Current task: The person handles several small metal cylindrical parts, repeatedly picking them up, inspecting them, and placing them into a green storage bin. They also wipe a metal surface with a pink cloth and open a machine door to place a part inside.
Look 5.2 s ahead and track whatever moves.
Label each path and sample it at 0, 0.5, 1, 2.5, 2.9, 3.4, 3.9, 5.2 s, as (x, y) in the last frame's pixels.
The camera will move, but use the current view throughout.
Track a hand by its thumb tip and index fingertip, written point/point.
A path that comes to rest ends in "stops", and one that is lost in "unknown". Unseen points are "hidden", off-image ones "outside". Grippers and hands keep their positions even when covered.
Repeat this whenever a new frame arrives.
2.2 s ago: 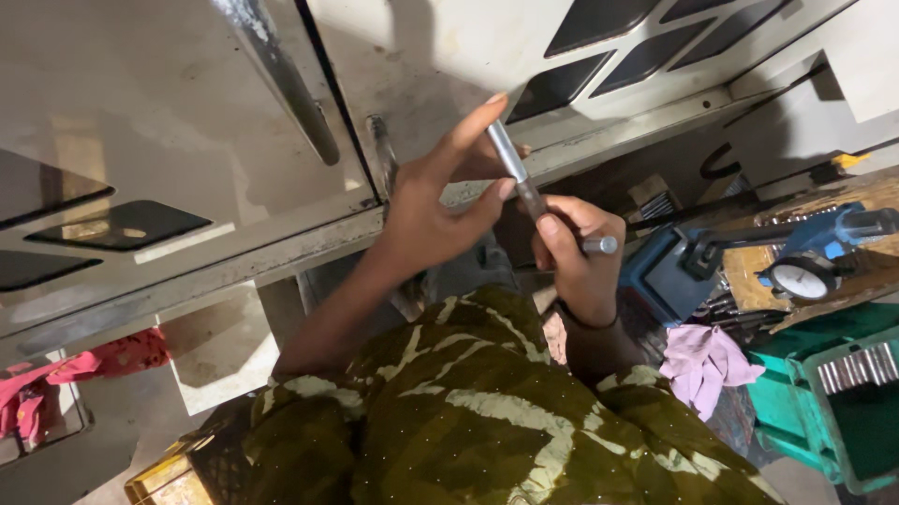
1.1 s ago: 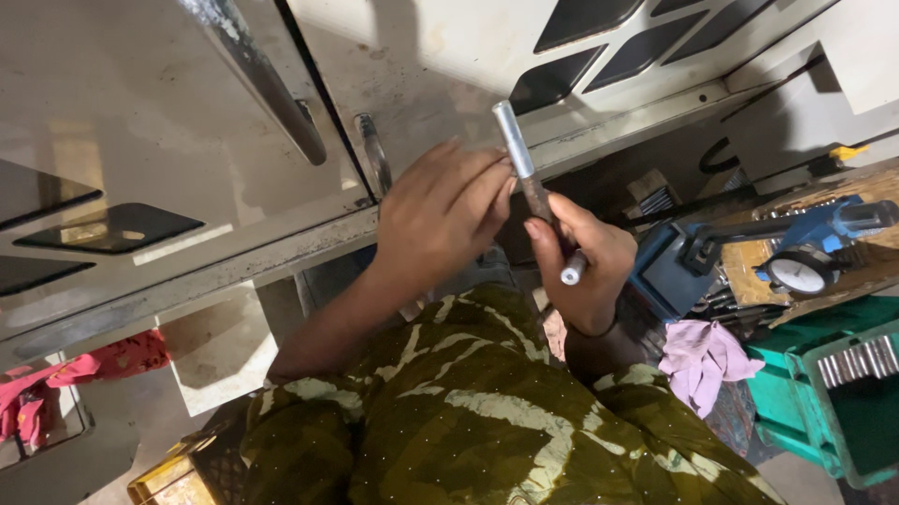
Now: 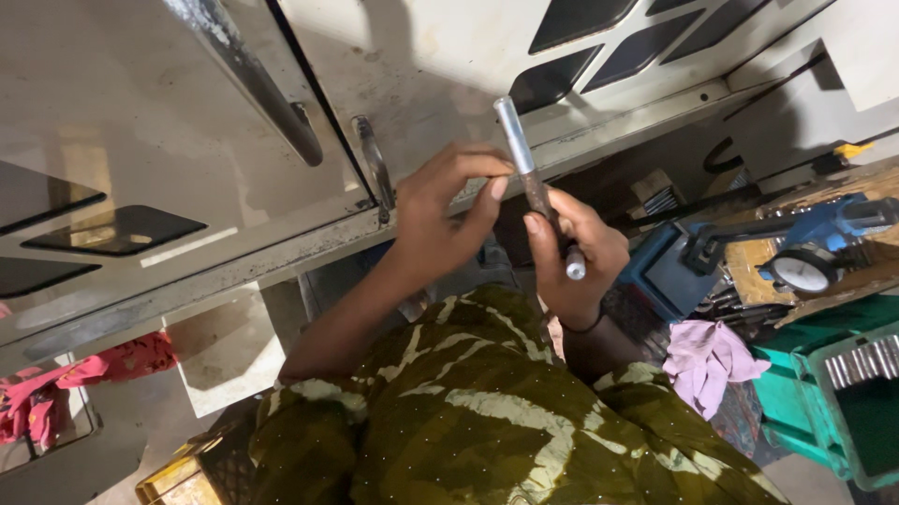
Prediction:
metal rod with polished ends: (531, 180) (529, 183) (529, 181) (568, 257) (550, 297) (573, 284) (565, 285) (579, 289)
metal rod with polished ends: (572, 258) (558, 263) (559, 259) (655, 290) (708, 310) (698, 299) (719, 274) (719, 258)
left hand: (504, 182)/(504, 168) (508, 182)/(508, 170) (502, 180)/(501, 167) (561, 235)/(576, 246) (551, 276)/(561, 284) (574, 272)/(587, 279) (563, 271)/(572, 276) (579, 278)/(588, 279)
right hand: (533, 213)/(548, 187) (520, 211)/(549, 186) (523, 210)/(550, 186) (647, 284)/(652, 284) (706, 299)/(698, 307) (681, 302)/(693, 292) (696, 274)/(716, 265) (707, 259)/(718, 253)

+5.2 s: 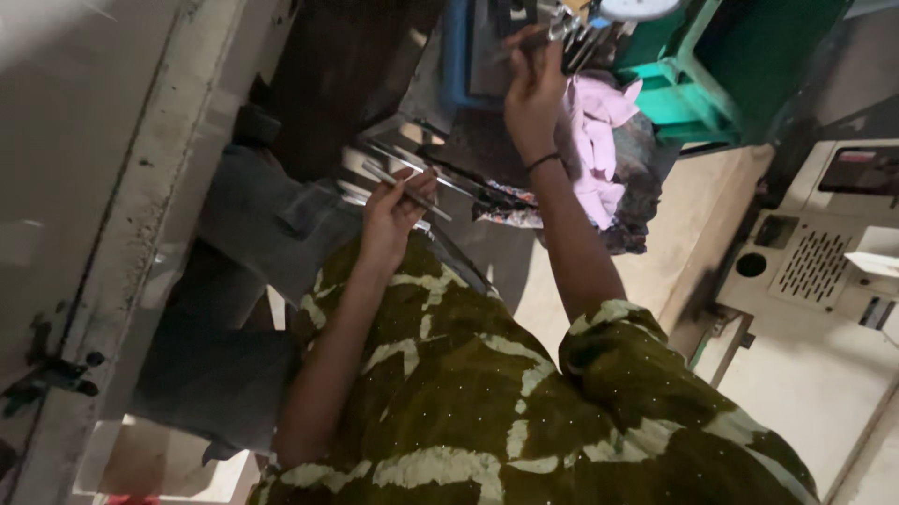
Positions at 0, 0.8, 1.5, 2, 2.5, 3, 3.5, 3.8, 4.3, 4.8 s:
metal rod with polished ends: (407, 192) (402, 193) (401, 193) (401, 191) (401, 189) (396, 172) (434, 171) (535, 122) (545, 70) (542, 56)
metal rod with polished ends: (531, 42) (527, 44) (528, 45) (526, 39) (522, 46) (384, 211) (406, 211) (381, 208) (388, 218) (388, 212)
left hand: (397, 181)/(409, 169) (392, 180)/(408, 173) (388, 179)/(408, 172) (381, 179)/(403, 171) (376, 175)/(404, 169) (392, 171)/(413, 149) (404, 173)/(425, 155) (367, 172)/(393, 154) (372, 176)/(397, 159) (377, 175)/(401, 161)
right hand: (519, 52)/(526, 35) (515, 55)/(522, 36) (515, 57)/(521, 34) (514, 51)/(521, 28) (502, 68)/(506, 45) (408, 220)/(398, 195) (438, 186)/(440, 172) (536, 112)/(519, 110) (517, 86)/(527, 62) (521, 75)/(526, 58)

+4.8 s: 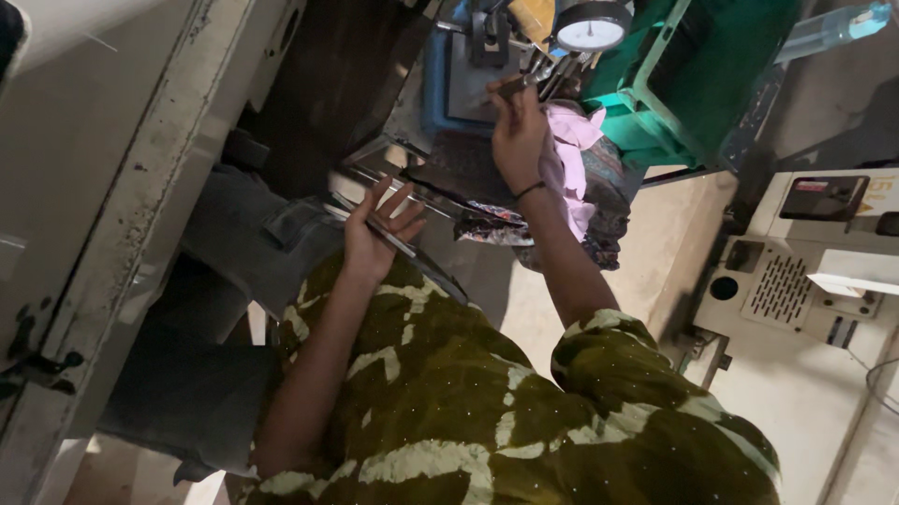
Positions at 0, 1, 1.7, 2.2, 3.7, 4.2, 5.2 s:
metal rod with polished ends: (520, 84) (512, 70) (513, 68) (511, 68) (490, 82) (479, 118) (256, 318)
metal rod with polished ends: (377, 227) (378, 227) (377, 226) (377, 225) (402, 208) (373, 212) (185, 395)
black metal gauge block: (489, 45) (489, 45) (489, 45) (489, 45) (484, 71) (463, 133) (171, 492)
flat slotted metal gauge: (489, 28) (489, 28) (489, 28) (489, 28) (488, 65) (464, 139) outside
left hand: (366, 192)/(389, 179) (367, 190)/(391, 175) (366, 190)/(391, 175) (367, 190)/(393, 177) (396, 186)/(404, 170) (381, 182)/(395, 167) (193, 372)/(178, 319)
right hand: (501, 100)/(505, 85) (500, 82)/(503, 65) (501, 80)/(503, 62) (499, 80)/(502, 64) (473, 100)/(491, 65) (461, 145)/(473, 131) (227, 363)/(229, 336)

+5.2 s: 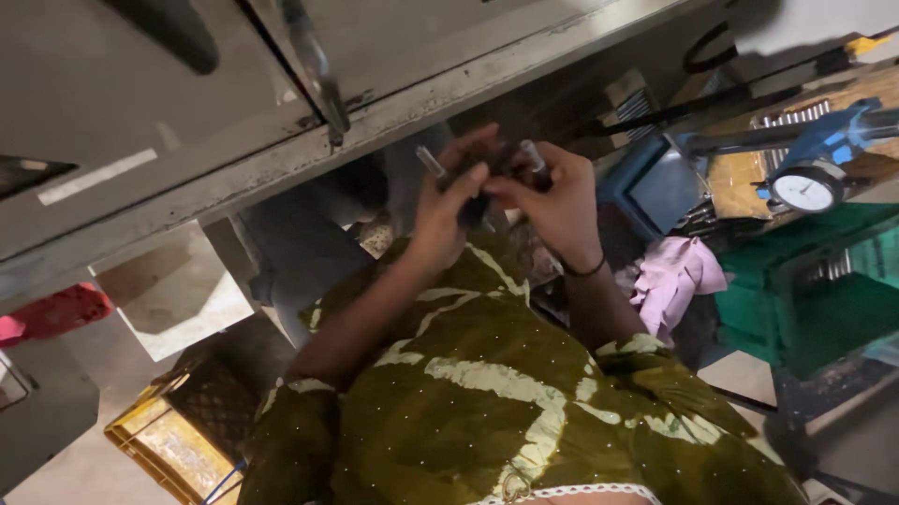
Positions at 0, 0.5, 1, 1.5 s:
metal rod with polished ends: (537, 164) (578, 165) (570, 157) (557, 163)
metal rod with polished ends: (447, 182) (441, 197) (435, 200) (452, 180)
black metal gauge block: (475, 196) (460, 207) (448, 220) hidden
flat slotted metal gauge: (499, 163) (501, 160) (506, 170) (511, 181)
left hand: (478, 167)/(488, 134) (457, 168)/(473, 154) (421, 156)/(439, 186) (475, 164)/(493, 177)
right hand: (492, 180)/(503, 167) (525, 158)/(526, 141) (531, 149)/(527, 154) (525, 157)/(521, 160)

